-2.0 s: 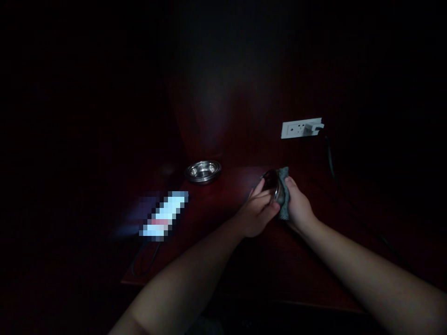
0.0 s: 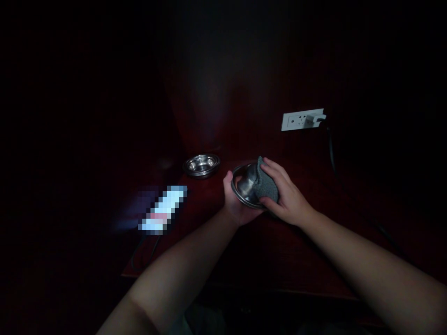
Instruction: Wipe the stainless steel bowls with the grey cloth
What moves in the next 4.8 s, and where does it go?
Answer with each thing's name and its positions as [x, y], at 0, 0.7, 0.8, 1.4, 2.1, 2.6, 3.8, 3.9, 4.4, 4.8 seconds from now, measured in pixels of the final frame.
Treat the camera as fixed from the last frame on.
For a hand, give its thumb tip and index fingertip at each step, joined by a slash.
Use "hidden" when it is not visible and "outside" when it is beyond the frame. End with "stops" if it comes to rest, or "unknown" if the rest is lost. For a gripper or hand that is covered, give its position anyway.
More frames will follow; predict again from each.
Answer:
small stainless steel bowl: [248, 185] [261, 187] [262, 185] [265, 186] [264, 194] [249, 187] [262, 192] [259, 186] [258, 180] [262, 179]
grey cloth: [266, 184] [277, 182] [278, 180] [276, 169] [265, 179] [255, 180] [266, 178] [266, 179] [267, 178] [272, 189]
left hand: [232, 169]/[262, 169] [252, 178]/[272, 180] [256, 182]/[273, 181] [265, 189]/[258, 163] [257, 181]/[263, 173] [235, 172]/[259, 167] [260, 181]/[266, 174] [263, 183]/[259, 170] [260, 181]/[251, 164] [268, 188]/[252, 164]
right hand: [258, 202]/[260, 165] [275, 182]/[267, 162] [276, 178]/[270, 159] [280, 175]/[265, 170] [266, 187]/[258, 170] [255, 199]/[251, 173] [269, 186]/[262, 168] [267, 186]/[262, 167] [267, 180]/[262, 170] [272, 173]/[259, 174]

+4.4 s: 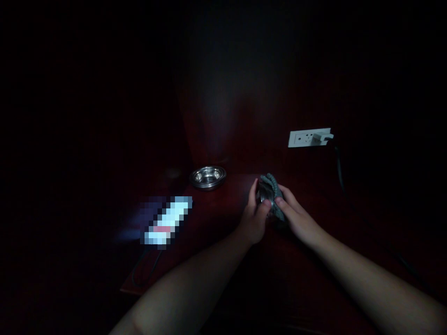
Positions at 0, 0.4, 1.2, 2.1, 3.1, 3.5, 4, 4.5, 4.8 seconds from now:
small stainless steel bowl: [265, 196] [270, 196] [252, 193] [265, 196] [279, 204] [279, 200] [274, 204] [257, 199] [247, 193]
grey cloth: [275, 195] [279, 207] [265, 202] [276, 208] [293, 203] [290, 199] [286, 197] [273, 203] [261, 204]
left hand: [268, 198]/[258, 180] [277, 206]/[260, 180] [247, 184]/[257, 181] [261, 193]/[279, 199] [288, 219]/[273, 183] [286, 217]/[273, 182] [277, 207]/[270, 182] [245, 188]/[266, 186] [239, 186]/[261, 185]
right hand: [276, 197]/[270, 186] [280, 190]/[266, 190] [272, 206]/[264, 186] [275, 204]/[273, 185] [289, 186]/[281, 189] [294, 188]/[281, 187] [290, 191]/[279, 186] [279, 202]/[268, 185] [268, 213]/[260, 191]

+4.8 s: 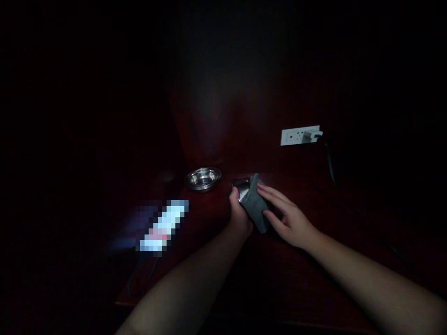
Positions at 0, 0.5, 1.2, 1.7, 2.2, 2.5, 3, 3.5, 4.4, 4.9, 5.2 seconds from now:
small stainless steel bowl: [243, 193] [258, 204] [267, 203] [267, 204] [250, 191] [253, 199] [266, 205] [263, 202] [276, 206] [269, 204] [251, 191]
grey cloth: [256, 204] [265, 207] [280, 201] [279, 204] [262, 201] [268, 205] [278, 204] [275, 205] [291, 204] [278, 201] [265, 206]
left hand: [235, 187]/[256, 184] [255, 191]/[271, 192] [267, 200]/[260, 182] [269, 201]/[265, 182] [250, 192]/[259, 185] [240, 186]/[262, 183] [258, 192]/[276, 193] [269, 202]/[259, 179] [298, 245]/[268, 180] [281, 216]/[262, 180] [251, 192]/[260, 187]
right hand: [264, 212]/[255, 191] [269, 209]/[259, 190] [281, 189]/[269, 188] [282, 197]/[273, 183] [262, 212]/[256, 189] [265, 208]/[263, 184] [278, 200]/[270, 183] [271, 207]/[264, 186] [281, 187]/[274, 190] [276, 200]/[268, 184] [262, 212]/[256, 187]

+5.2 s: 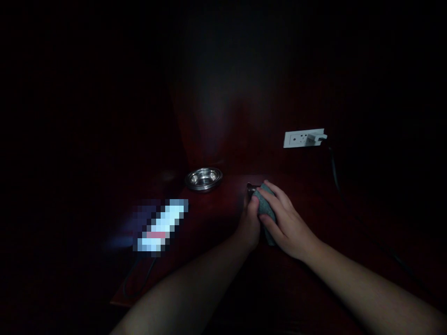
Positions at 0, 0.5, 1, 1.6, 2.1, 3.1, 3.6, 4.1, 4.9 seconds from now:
small stainless steel bowl: [252, 193] [265, 200] [271, 201] [261, 209] [274, 204] [267, 200] [269, 206] stops
grey cloth: [265, 208] [276, 204] [283, 202] [270, 209] [286, 199] [281, 194] [284, 206] [283, 205] [282, 202]
left hand: [252, 194]/[261, 188] [281, 209]/[262, 182] [278, 212]/[263, 181] [253, 193]/[270, 187] [291, 224]/[270, 182] [294, 220]/[254, 179] [261, 204]/[272, 192] [275, 208]/[274, 188] [282, 215]/[268, 183]
right hand: [262, 215]/[257, 190] [272, 205]/[266, 188] [288, 192]/[278, 185] [268, 210]/[260, 186] [285, 187]/[272, 183] [282, 200]/[277, 182] [284, 210]/[274, 184] [281, 204]/[272, 187] [281, 200]/[274, 186]

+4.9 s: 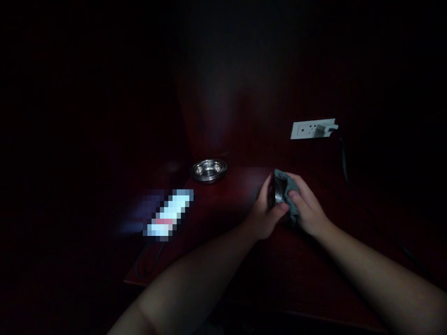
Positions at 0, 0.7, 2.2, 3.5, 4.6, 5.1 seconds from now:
small stainless steel bowl: [277, 193] [275, 190] [269, 194] [269, 201] [273, 203] [275, 202]
grey cloth: [288, 192] [290, 193] [282, 196] [289, 202] [295, 198] [292, 198]
left hand: [289, 204]/[275, 173] [291, 206]/[268, 173] [263, 184]/[274, 182] [254, 181]/[287, 189] [261, 184]/[289, 191] [267, 190]/[289, 191]
right hand: [288, 190]/[280, 176] [290, 183]/[280, 180] [287, 193]/[279, 173] [282, 211]/[282, 179] [289, 201]/[285, 178] [289, 199]/[282, 178]

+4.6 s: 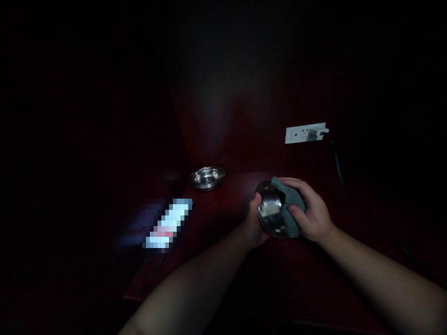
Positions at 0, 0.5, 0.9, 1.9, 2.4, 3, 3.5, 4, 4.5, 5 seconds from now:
small stainless steel bowl: [271, 208] [273, 207] [274, 200] [275, 200] [273, 197] [274, 199] [272, 197] [265, 205] [265, 200] [263, 200]
grey cloth: [291, 203] [289, 202] [286, 195] [291, 200] [290, 202] [292, 200] [286, 197] [276, 200] [275, 204] [276, 205]
left hand: [258, 190]/[286, 195] [264, 196]/[286, 195] [291, 212]/[271, 178] [297, 223]/[268, 180] [282, 206]/[266, 180] [288, 211]/[264, 180] [294, 215]/[261, 179] [255, 185]/[283, 194] [274, 196]/[270, 183] [275, 204]/[267, 183]
right hand: [286, 206]/[280, 183] [286, 204]/[278, 183] [287, 195]/[278, 183] [285, 182]/[279, 187] [287, 182]/[279, 190] [285, 181]/[270, 187] [287, 183]/[269, 188] [273, 203]/[267, 182] [270, 213]/[264, 188] [267, 218]/[266, 186]

